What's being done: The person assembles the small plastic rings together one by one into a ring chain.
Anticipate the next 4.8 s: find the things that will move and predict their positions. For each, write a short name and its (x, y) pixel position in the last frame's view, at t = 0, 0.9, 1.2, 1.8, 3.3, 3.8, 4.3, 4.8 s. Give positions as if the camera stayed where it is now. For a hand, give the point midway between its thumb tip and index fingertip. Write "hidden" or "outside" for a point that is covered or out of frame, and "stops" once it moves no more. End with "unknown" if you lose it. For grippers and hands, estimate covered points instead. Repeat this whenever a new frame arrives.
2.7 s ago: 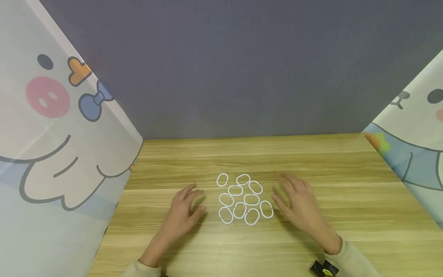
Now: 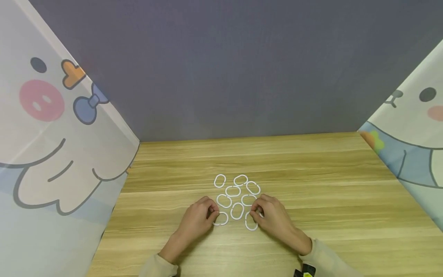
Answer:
white oval plastic ring: (220, 219) (219, 203) (221, 202) (222, 203) (225, 205) (227, 208) (231, 214) (230, 216)
white oval plastic ring: (251, 221) (251, 216) (247, 213) (238, 213) (236, 201) (235, 201) (233, 205) (231, 209)
left hand: (216, 218) (215, 204) (216, 203) (216, 205) (220, 210) stops
right hand: (253, 218) (253, 212) (247, 208) (241, 209) (244, 204) (243, 204) (241, 208) (239, 211)

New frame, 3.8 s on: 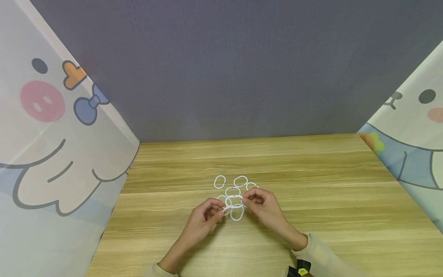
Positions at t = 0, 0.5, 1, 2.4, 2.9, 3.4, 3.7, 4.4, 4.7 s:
white oval plastic ring: (235, 202) (233, 206) (231, 210) (226, 208) stops
right hand: (243, 205) (241, 209) (239, 212) (263, 210) (261, 221) (263, 222) (265, 221) (267, 219) (268, 215)

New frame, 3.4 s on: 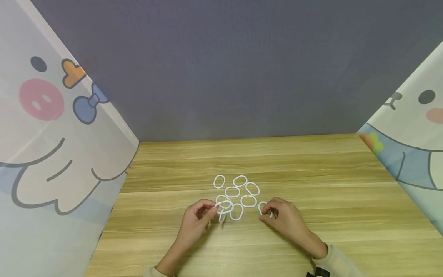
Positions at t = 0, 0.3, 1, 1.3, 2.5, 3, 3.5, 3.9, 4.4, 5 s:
white oval plastic ring: (265, 209) (264, 208) (261, 207) (262, 206) (254, 199) (243, 201) (235, 204) (234, 204) (236, 207) (242, 204)
right hand: (262, 222) (264, 221) (266, 219) (268, 215) (263, 208) (251, 211) (243, 214) (241, 216) (244, 217) (246, 216)

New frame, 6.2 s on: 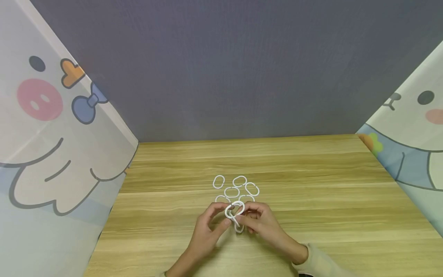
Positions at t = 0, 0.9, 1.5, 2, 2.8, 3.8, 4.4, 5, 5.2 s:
white oval plastic ring: (238, 227) (220, 223) (198, 221) hidden hidden hidden hidden hidden hidden
white oval plastic ring: (234, 219) (221, 216) (199, 212) (201, 214) (202, 214) (204, 216) (206, 217) stops
white oval plastic ring: (235, 209) (221, 207) (204, 201) (208, 205) (209, 205) (212, 209) (214, 212) (217, 217) (216, 215)
white oval plastic ring: (236, 213) (236, 213) (236, 213) (236, 213) (235, 212) (233, 212) (227, 215) (227, 213) (228, 212)
left hand: (229, 218) (215, 212) (197, 202) (202, 206) (203, 208) (207, 211) (211, 214) stops
right hand: (236, 223) (238, 221) (242, 217) (239, 215) (234, 218) (233, 215) (228, 215) (228, 213) (231, 212)

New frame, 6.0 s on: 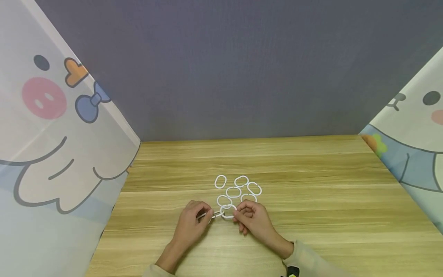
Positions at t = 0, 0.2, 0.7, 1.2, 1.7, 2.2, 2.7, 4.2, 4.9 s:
white oval plastic ring: (224, 202) (224, 202) (224, 202) (224, 202) (224, 202) (224, 202) (226, 205) (239, 204) (232, 209)
right hand: (234, 219) (233, 219) (232, 220) (231, 221) (231, 221) (229, 216) (229, 220) (243, 216) (238, 220)

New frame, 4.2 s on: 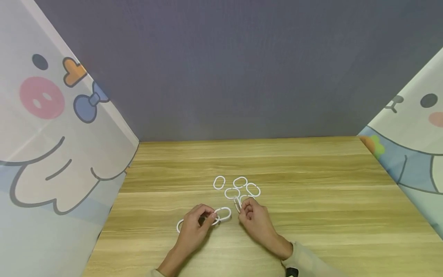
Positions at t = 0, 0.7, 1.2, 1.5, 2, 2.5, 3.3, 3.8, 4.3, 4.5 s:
white oval plastic ring: (222, 214) (223, 214) (223, 214) (224, 216) (223, 214) (221, 212) (217, 219) stops
white oval plastic ring: (237, 205) (231, 210) (230, 210) (236, 210) (236, 208) (234, 206) (228, 213) (227, 214) stops
right hand: (242, 217) (237, 221) (236, 222) (238, 222) (238, 216) (239, 212) (233, 221) stops

